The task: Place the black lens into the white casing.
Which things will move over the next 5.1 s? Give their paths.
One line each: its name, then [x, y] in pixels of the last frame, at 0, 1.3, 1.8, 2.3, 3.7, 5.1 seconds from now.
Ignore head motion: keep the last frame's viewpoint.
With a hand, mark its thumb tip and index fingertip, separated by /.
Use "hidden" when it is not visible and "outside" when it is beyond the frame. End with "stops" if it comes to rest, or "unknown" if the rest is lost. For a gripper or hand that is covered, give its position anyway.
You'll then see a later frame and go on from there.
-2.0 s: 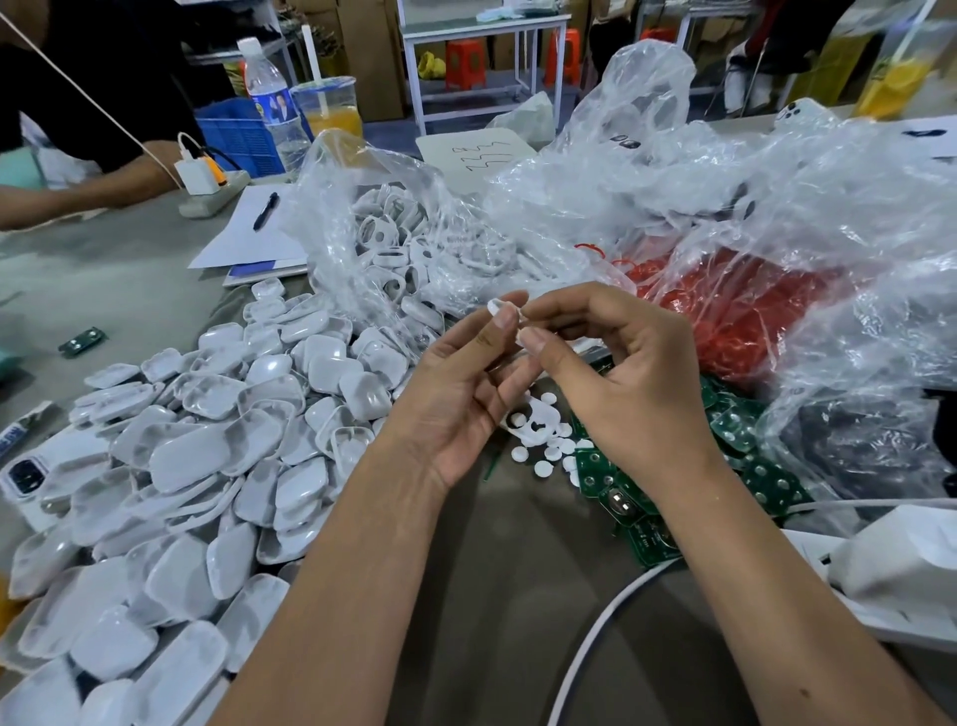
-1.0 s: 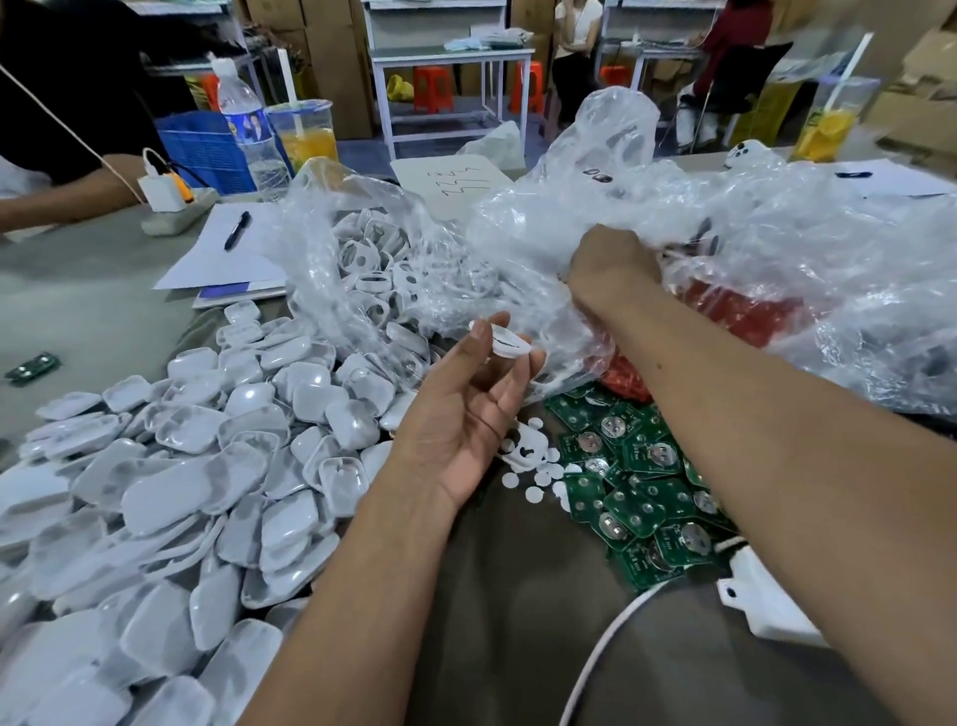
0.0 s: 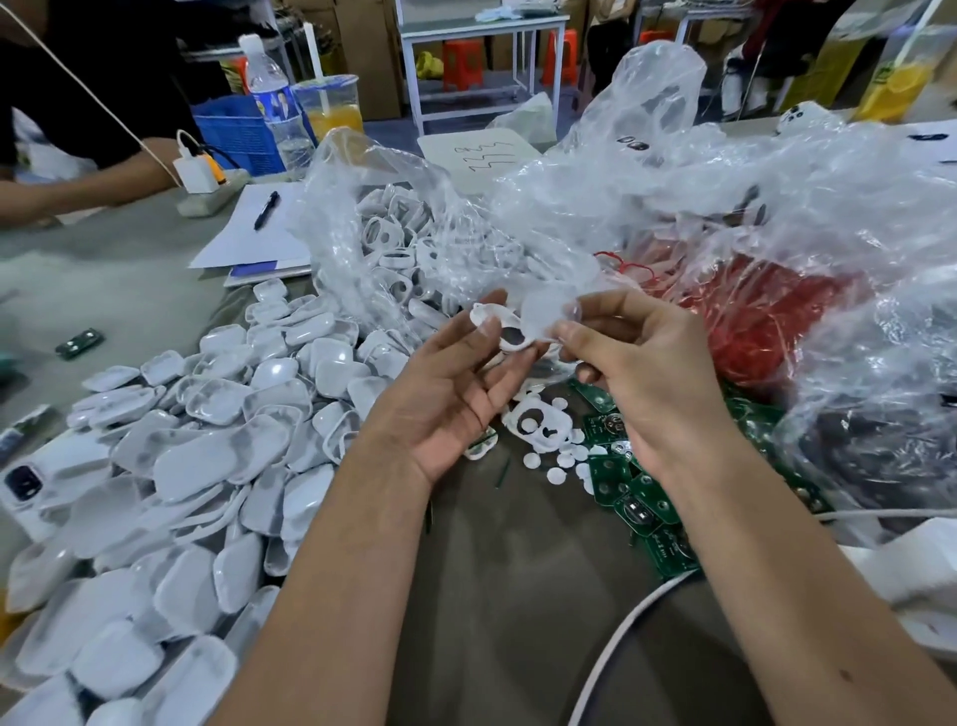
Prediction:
white plastic casing: [501, 325] [473, 300] [492, 321] [521, 356] [538, 363] [543, 366]
black oval lens: [511, 335] [477, 310] [491, 333] [519, 369] [533, 372] [538, 375]
left hand: [502, 330]/[512, 299] [461, 295]/[490, 280] [477, 314]/[517, 309] [513, 375]/[533, 363] [534, 381]/[567, 355] [535, 386]/[568, 353]
right hand: [554, 330]/[566, 313] [605, 358]/[575, 343] [556, 389]/[552, 385] [562, 337]/[566, 333] [551, 353]/[554, 353] [550, 351]/[547, 330]

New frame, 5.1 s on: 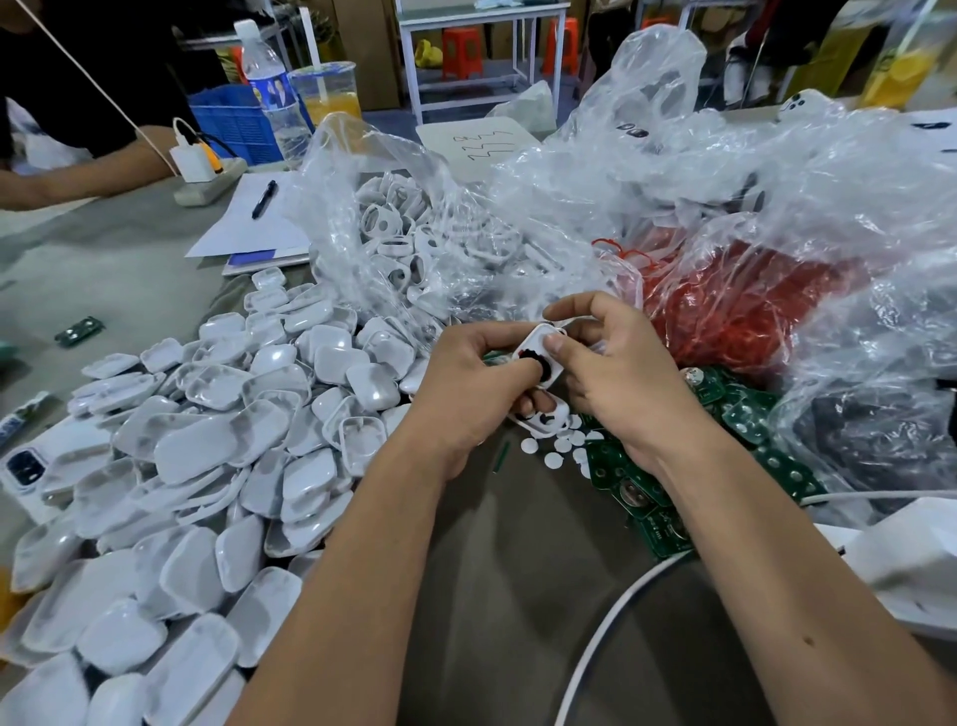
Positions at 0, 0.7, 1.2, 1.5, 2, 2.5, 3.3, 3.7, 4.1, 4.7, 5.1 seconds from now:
white plastic casing: [540, 352] [543, 349] [555, 345] [553, 344] [550, 344] [555, 340] [554, 339] [567, 328] [569, 328] [524, 304] [506, 303]
black oval lens: [535, 361] [537, 359] [551, 355] [547, 354] [546, 354] [551, 351] [548, 351] [565, 344] [568, 346] [528, 315] [515, 309]
transparent film: hidden hidden hidden hidden hidden hidden hidden hidden hidden [629, 336] [596, 302]
left hand: [532, 372]/[565, 339] [531, 371]/[566, 343] [546, 368]/[577, 334] [546, 366]/[575, 332] [546, 363]/[569, 337] [551, 366]/[576, 333] [554, 353]/[578, 331] [550, 312]/[573, 322] [552, 321]/[587, 326] [506, 299]/[549, 290] [499, 301]/[509, 286]
right hand: [548, 337]/[545, 316] [543, 345]/[555, 316] [557, 346]/[568, 315] [552, 341]/[564, 317] [555, 338]/[560, 323] [563, 337]/[564, 310] [556, 335]/[564, 327] [563, 312]/[575, 306] [559, 313]/[568, 301] [635, 301]/[607, 275] [578, 318]/[591, 264]

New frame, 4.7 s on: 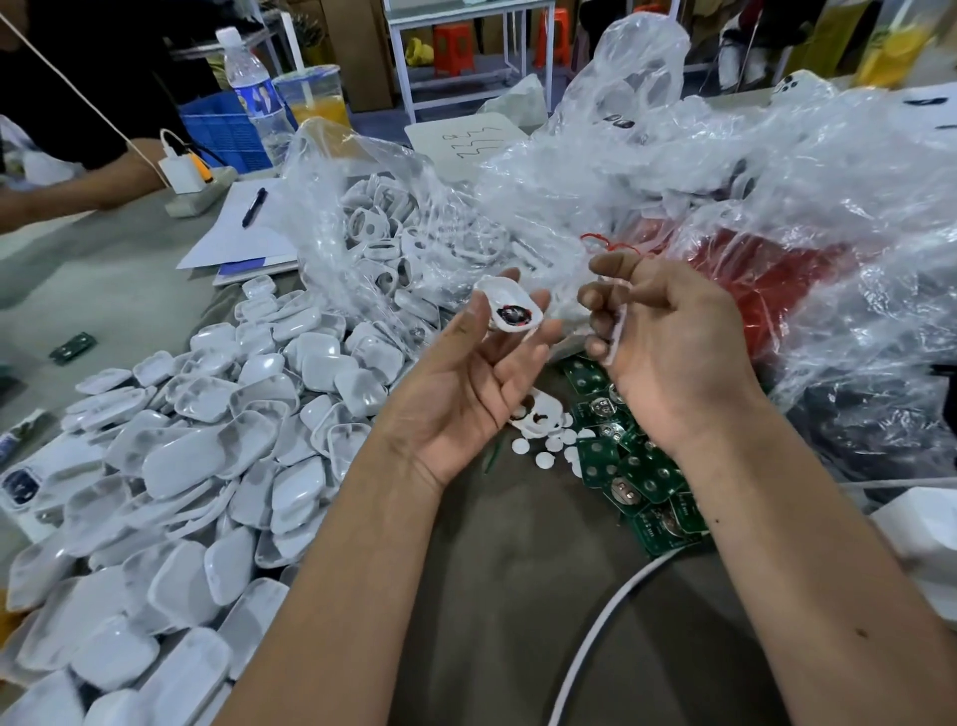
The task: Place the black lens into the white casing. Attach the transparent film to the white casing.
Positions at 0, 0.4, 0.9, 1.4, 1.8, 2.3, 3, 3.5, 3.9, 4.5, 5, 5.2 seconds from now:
white plastic casing: [508, 304] [491, 303] [494, 305] [506, 310] [518, 318] [524, 324] [521, 321] [527, 325] [529, 327] [527, 317] [521, 321] [517, 319]
black oval lens: [513, 314] [500, 309] [505, 309] [518, 312] [529, 320] [534, 326] [536, 328] [541, 325] [540, 322] [540, 319] [531, 316] [528, 315]
transparent film: [616, 332] [581, 299] [569, 303] [591, 296] [566, 288] [569, 291] [538, 303] [530, 322] [529, 325] [530, 317] [523, 321] [519, 319]
left hand: [490, 299]/[533, 288] [482, 302]/[495, 285] [484, 303]/[500, 292] [509, 323]/[506, 289] [529, 350]/[511, 295] [539, 363]/[518, 304] [537, 363]/[514, 300] [544, 371]/[523, 305] [547, 370]/[526, 309] [538, 358]/[519, 295] stops
right hand: [621, 296]/[592, 271] [563, 316]/[575, 260] [577, 292]/[591, 286] [590, 280]/[623, 283] [579, 268]/[575, 281] [563, 290]/[567, 284] [556, 293]/[572, 287] [543, 304]/[555, 299] [531, 319]/[563, 307] [561, 269]/[548, 293] [538, 302]/[535, 312] [537, 297]/[527, 318]

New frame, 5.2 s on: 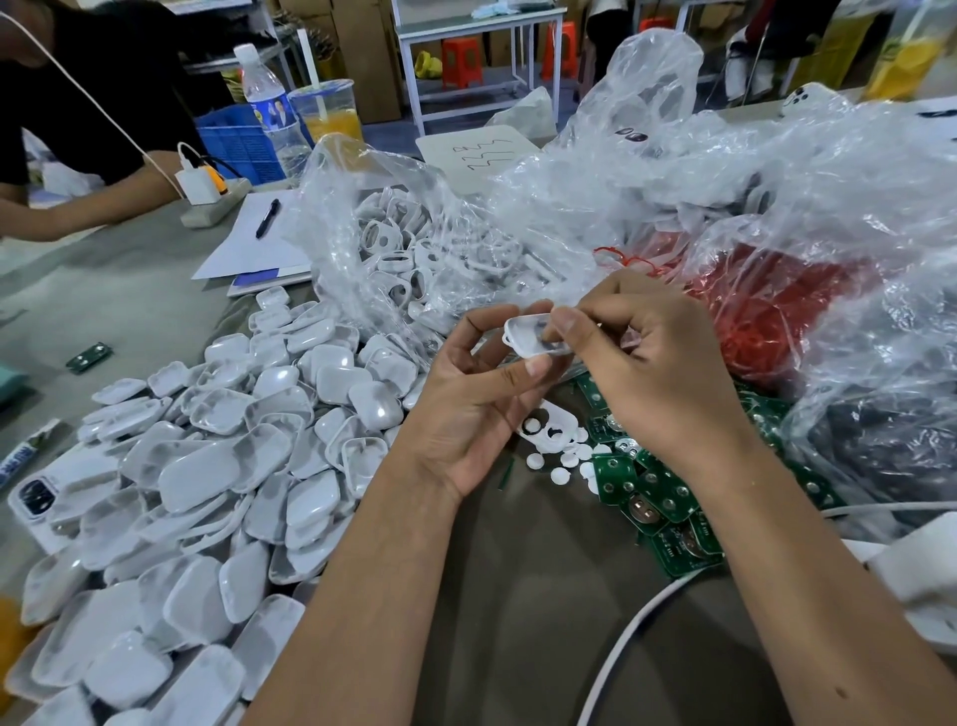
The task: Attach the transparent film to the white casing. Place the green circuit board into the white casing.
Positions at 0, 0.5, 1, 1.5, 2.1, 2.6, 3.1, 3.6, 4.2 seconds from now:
white plastic casing: [534, 334] [531, 318] [537, 334] [536, 333] [503, 314] [512, 320] [520, 321] [543, 329] [558, 343]
black oval lens: [544, 330] [536, 327] [538, 349] [536, 348] hidden hidden hidden [555, 326] hidden
transparent film: [535, 334] [531, 318] [537, 334] [536, 333] [504, 314] [513, 318] [521, 319] [545, 328] hidden
green circuit board: hidden hidden hidden hidden [621, 412] [605, 343] [603, 323] [613, 301] [569, 333]
left hand: [551, 372]/[530, 312] [522, 318]/[545, 302] [525, 328]/[567, 328] [524, 325]/[565, 321] [494, 322]/[513, 296] [522, 339]/[516, 300] [533, 348]/[528, 300] [562, 370]/[537, 316] [586, 376]/[556, 321]
right hand: [554, 312]/[544, 333] [614, 263]/[590, 283] [555, 329]/[559, 324] [558, 309]/[570, 310] [590, 444]/[593, 414] [603, 342]/[616, 336] [604, 321]/[620, 311] [615, 290]/[627, 275] [579, 313]/[588, 303]

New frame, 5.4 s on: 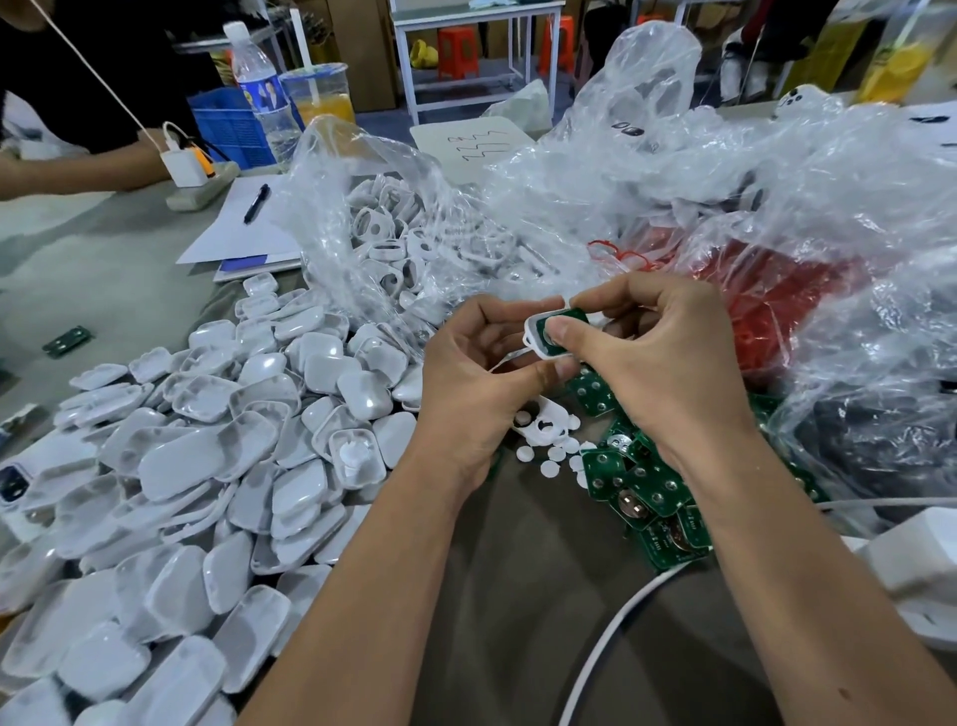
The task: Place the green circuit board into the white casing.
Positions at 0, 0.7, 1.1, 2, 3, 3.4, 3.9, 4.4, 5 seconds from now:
left hand: [575, 369]/[543, 322] [567, 370]/[541, 318] [561, 370]/[543, 314] [524, 322]/[567, 326] [525, 319]/[564, 318] [531, 318]/[564, 312] [516, 320]/[557, 312] [516, 324]/[564, 311] [513, 321]/[556, 304]
right hand: [547, 316]/[573, 307] [544, 332]/[552, 317] [545, 347]/[547, 324] [543, 339]/[554, 318] [543, 339]/[554, 320] [545, 329]/[555, 315] stops

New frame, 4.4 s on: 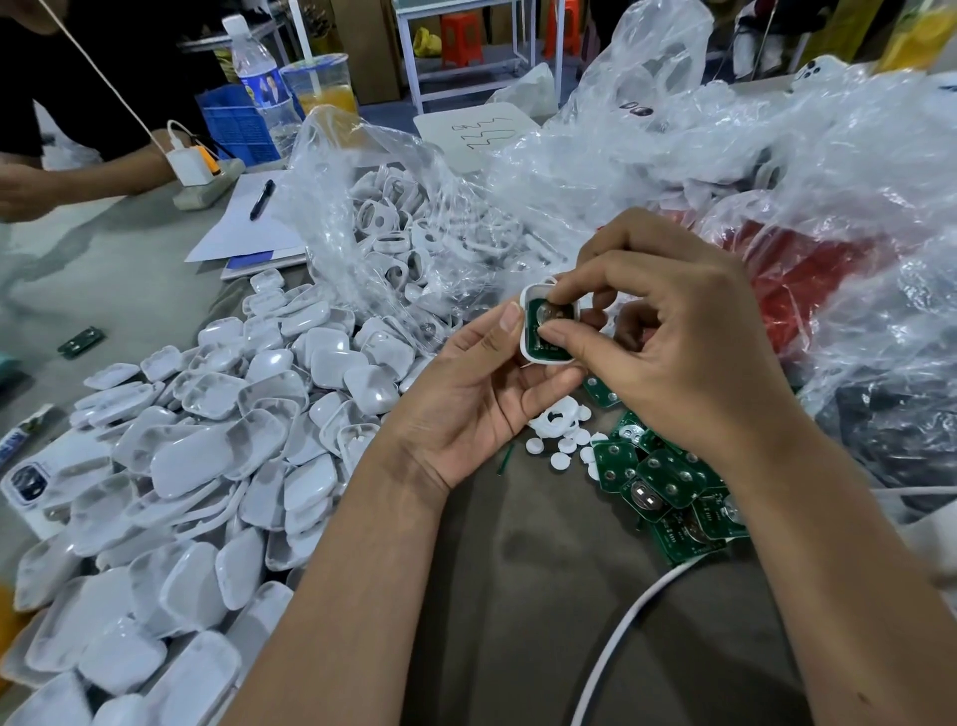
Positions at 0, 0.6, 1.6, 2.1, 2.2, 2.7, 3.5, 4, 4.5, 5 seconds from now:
white plastic casing: [546, 325] [543, 319] [546, 322] [546, 318] [544, 317] [543, 318] [545, 326] [545, 327] [549, 319] [539, 305]
green circuit board: [549, 329] [549, 323] [550, 326] [550, 320] [548, 319] [548, 321] [550, 331] [550, 331] [554, 324] [541, 306]
left hand: [522, 314]/[570, 300] [519, 311]/[562, 292] [525, 313]/[567, 297] [535, 316]/[569, 286] [533, 313]/[565, 278] [530, 307]/[566, 283] [533, 309]/[572, 306] [540, 321]/[571, 303] [534, 313]/[571, 294] [517, 297]/[555, 295]
right hand: [550, 325]/[560, 310] [549, 320]/[566, 305] [551, 324]/[565, 307] [549, 320]/[573, 298] [547, 316]/[579, 294] [549, 318]/[567, 298] [550, 331]/[560, 316] [546, 332]/[561, 314] [555, 324]/[569, 312] [570, 282]/[552, 286]

